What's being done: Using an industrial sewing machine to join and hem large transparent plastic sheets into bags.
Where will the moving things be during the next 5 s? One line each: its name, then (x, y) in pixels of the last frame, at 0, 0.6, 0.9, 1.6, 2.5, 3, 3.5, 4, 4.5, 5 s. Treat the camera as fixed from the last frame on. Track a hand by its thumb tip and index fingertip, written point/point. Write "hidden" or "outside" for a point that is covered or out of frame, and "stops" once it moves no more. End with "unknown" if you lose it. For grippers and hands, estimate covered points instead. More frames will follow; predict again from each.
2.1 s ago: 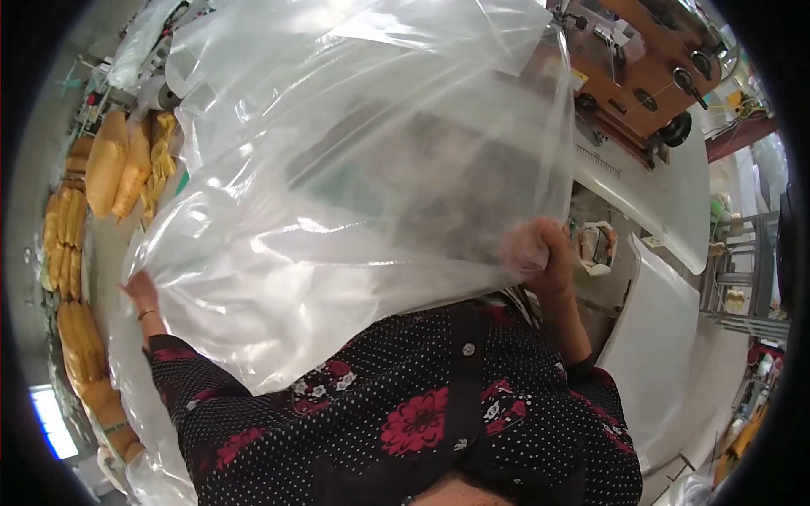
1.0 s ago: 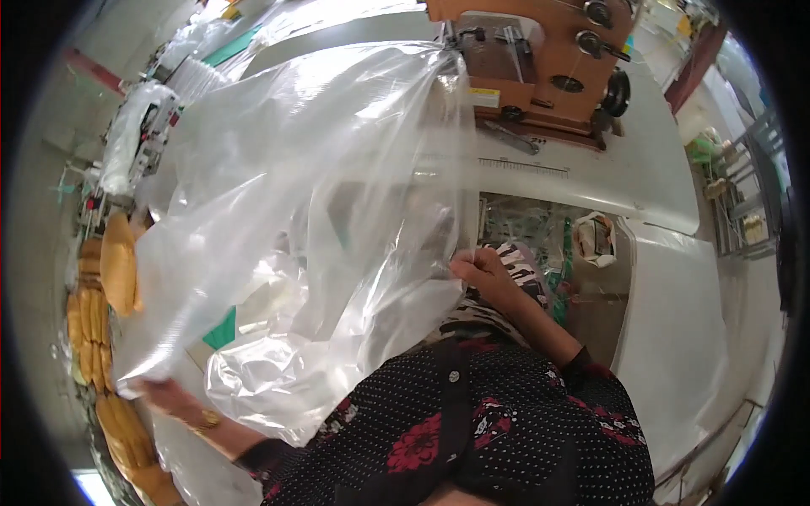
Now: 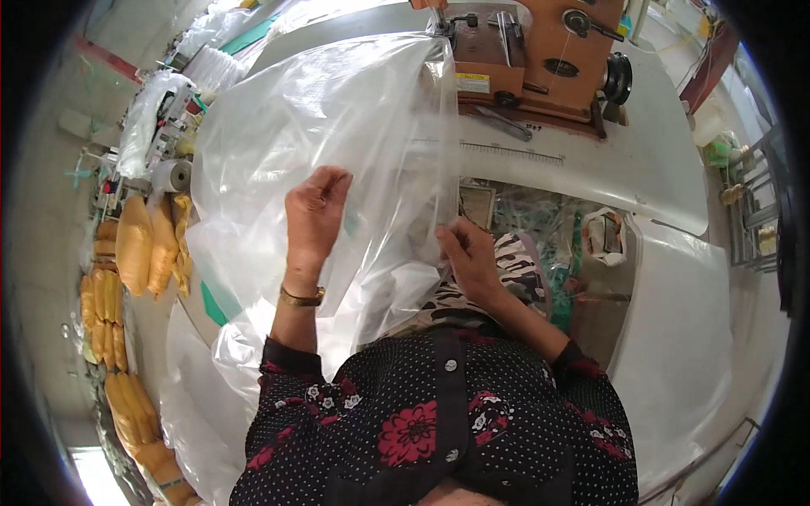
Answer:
large transparent plastic sheet: (323, 183) (321, 192) (320, 192) (337, 158) (306, 154) (288, 179) (287, 189) (293, 205) (296, 207) (293, 218)
left hand: (347, 178)/(345, 177) (411, 212)/(404, 215) (400, 211)/(408, 212) (330, 185)/(336, 186) (358, 205)/(365, 198) (368, 205)/(368, 197) (356, 198)/(368, 169) (381, 187)/(373, 151) (391, 184)/(386, 165) (384, 168)/(383, 171)
right hand: (439, 231)/(446, 247) (404, 259)/(423, 260) (391, 274)/(408, 273) (400, 157)/(406, 153) (334, 217)/(333, 213) (439, 71)/(428, 61) (446, 57)/(439, 55) (438, 54)/(437, 52) (437, 55)/(435, 51) (450, 57)/(435, 53)

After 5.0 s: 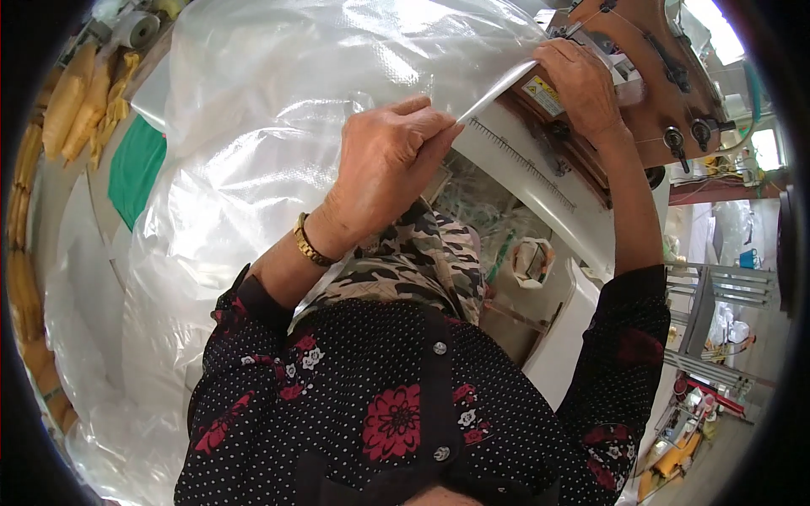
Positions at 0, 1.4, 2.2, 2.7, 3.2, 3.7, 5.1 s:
large transparent plastic sheet: (285, 126) (298, 136) (313, 97) (309, 88) (306, 94) (323, 101) (351, 72)
left hand: (447, 133)/(443, 135) (454, 167)/(472, 149) (436, 161)/(454, 143) (440, 169)/(457, 153) (446, 170)/(467, 154) (461, 171)/(477, 152) (493, 108)/(501, 82)
right hand: (550, 67)/(540, 54) (540, 62)/(534, 50) (521, 63)/(538, 57) outside (579, 16)/(599, 18) (517, 64)/(500, 70) (527, 75)/(502, 78)

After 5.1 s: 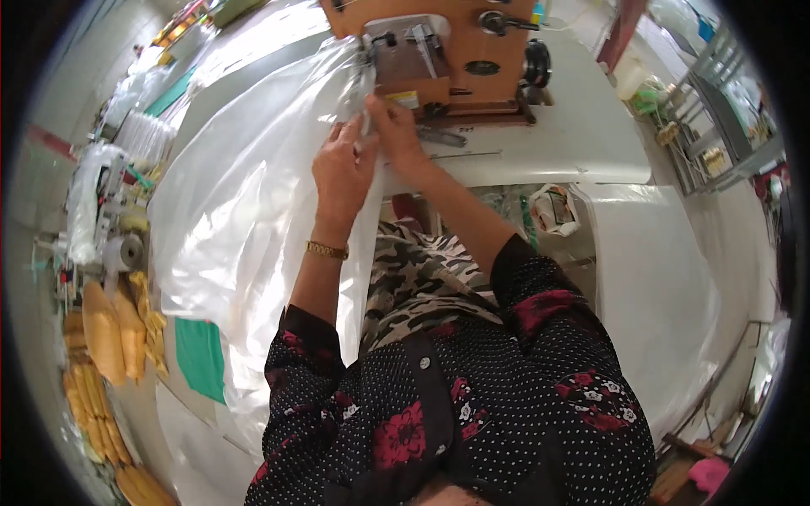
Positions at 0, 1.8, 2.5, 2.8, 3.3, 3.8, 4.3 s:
large transparent plastic sheet: (266, 209) (299, 289) (308, 299) (313, 304) (302, 301) (299, 283) (283, 250)
left hand: (369, 145)/(359, 123) (409, 291)/(401, 287) (412, 318)/(397, 304) (402, 320)/(399, 307) (387, 327)/(391, 316) (387, 298)/(378, 299) (349, 314)/(351, 309)
right hand: (369, 99)/(362, 117) (412, 326)/(417, 320) (405, 303)/(414, 294) (410, 298)/(418, 294) (399, 318)/(408, 313) (399, 331)/(396, 322) (395, 282)/(392, 273)

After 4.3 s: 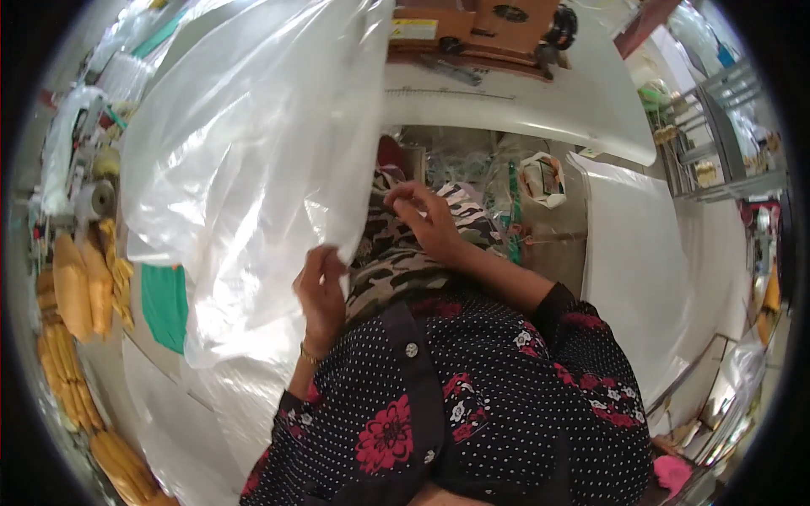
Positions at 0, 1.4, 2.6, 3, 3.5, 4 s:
large transparent plastic sheet: (266, 177) (252, 206) (222, 195) (222, 175) (223, 178) (220, 164)
left hand: (331, 255)/(335, 249) (344, 258)/(345, 245) (352, 242)/(341, 229) (346, 239)/(342, 233) (341, 239)/(332, 227) (331, 242)/(330, 226)
right hand: (386, 225)/(383, 215) (370, 204)/(363, 196) (352, 220)/(351, 207) (354, 222)/(359, 216) (358, 221)/(354, 216) (348, 208)/(356, 193)

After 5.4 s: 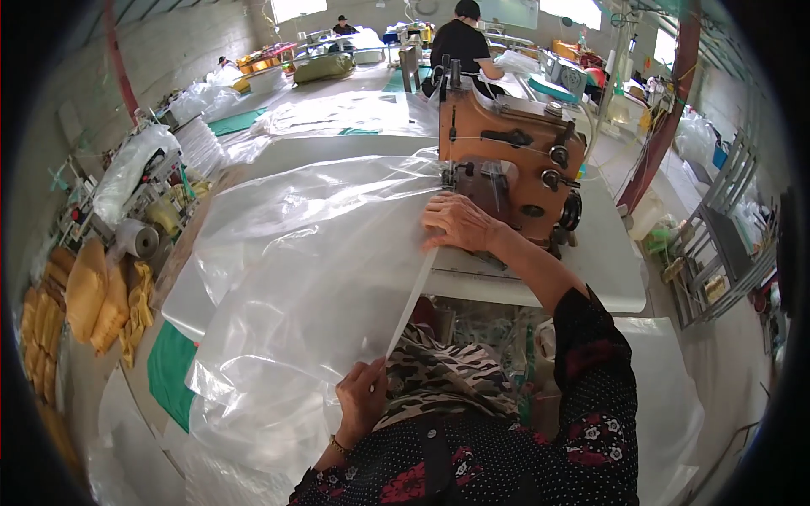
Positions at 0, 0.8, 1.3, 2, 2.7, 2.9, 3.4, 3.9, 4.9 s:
large transparent plastic sheet: (310, 278) (326, 281) (325, 283) (304, 296) (314, 284) (318, 281) (330, 274) (316, 282) (325, 286)
left hand: (382, 372)/(383, 360) (397, 379)/(402, 364) (400, 378)/(407, 364) (409, 375)/(413, 362) (410, 375)/(415, 362) (404, 374)/(410, 362) (396, 376)/(405, 360) (400, 375)/(405, 358) (403, 372)/(409, 355)
right hand: (425, 253)/(434, 228) (426, 239)/(436, 228) (423, 258)/(426, 266) (415, 327)/(409, 347) (433, 345)/(425, 345) (469, 364)/(463, 365) (515, 409)/(516, 407) (512, 450)/(514, 453) (466, 323)/(471, 323)

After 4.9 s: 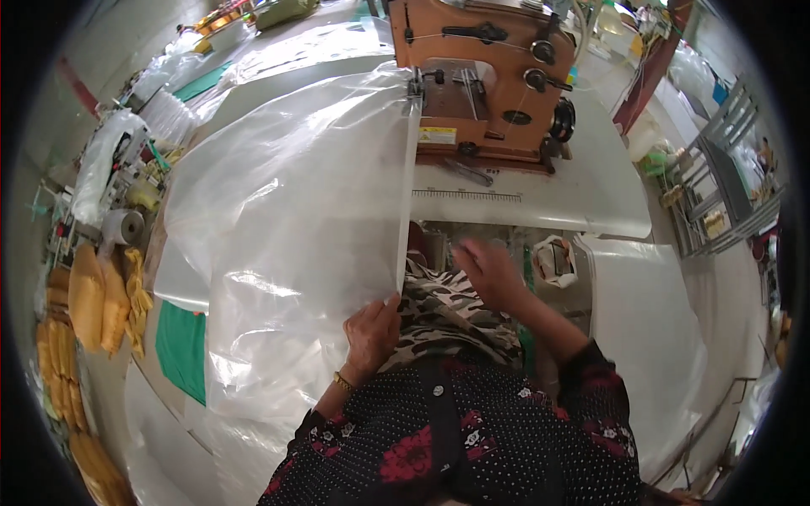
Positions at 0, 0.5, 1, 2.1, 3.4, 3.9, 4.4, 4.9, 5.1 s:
large transparent plastic sheet: (297, 228) (314, 223) (306, 202) (286, 249) (305, 251) (304, 245) (300, 260) (301, 265) (300, 268)
left hand: (393, 313)/(398, 294) (402, 310)/(409, 291) (402, 221)/(408, 203) (328, 188)/(327, 174) (394, 265)/(393, 221) (368, 267)/(370, 249) (396, 285)/(395, 278) (384, 289)/(390, 281) (379, 289)/(387, 284)
right hand: (458, 253)/(463, 253) (405, 168)/(408, 187) (406, 157)/(407, 174) (348, 297)/(362, 288) (432, 306)/(430, 303) (425, 313)/(425, 310) (391, 332)/(404, 329) (388, 338)/(401, 335) (387, 339)/(401, 335)

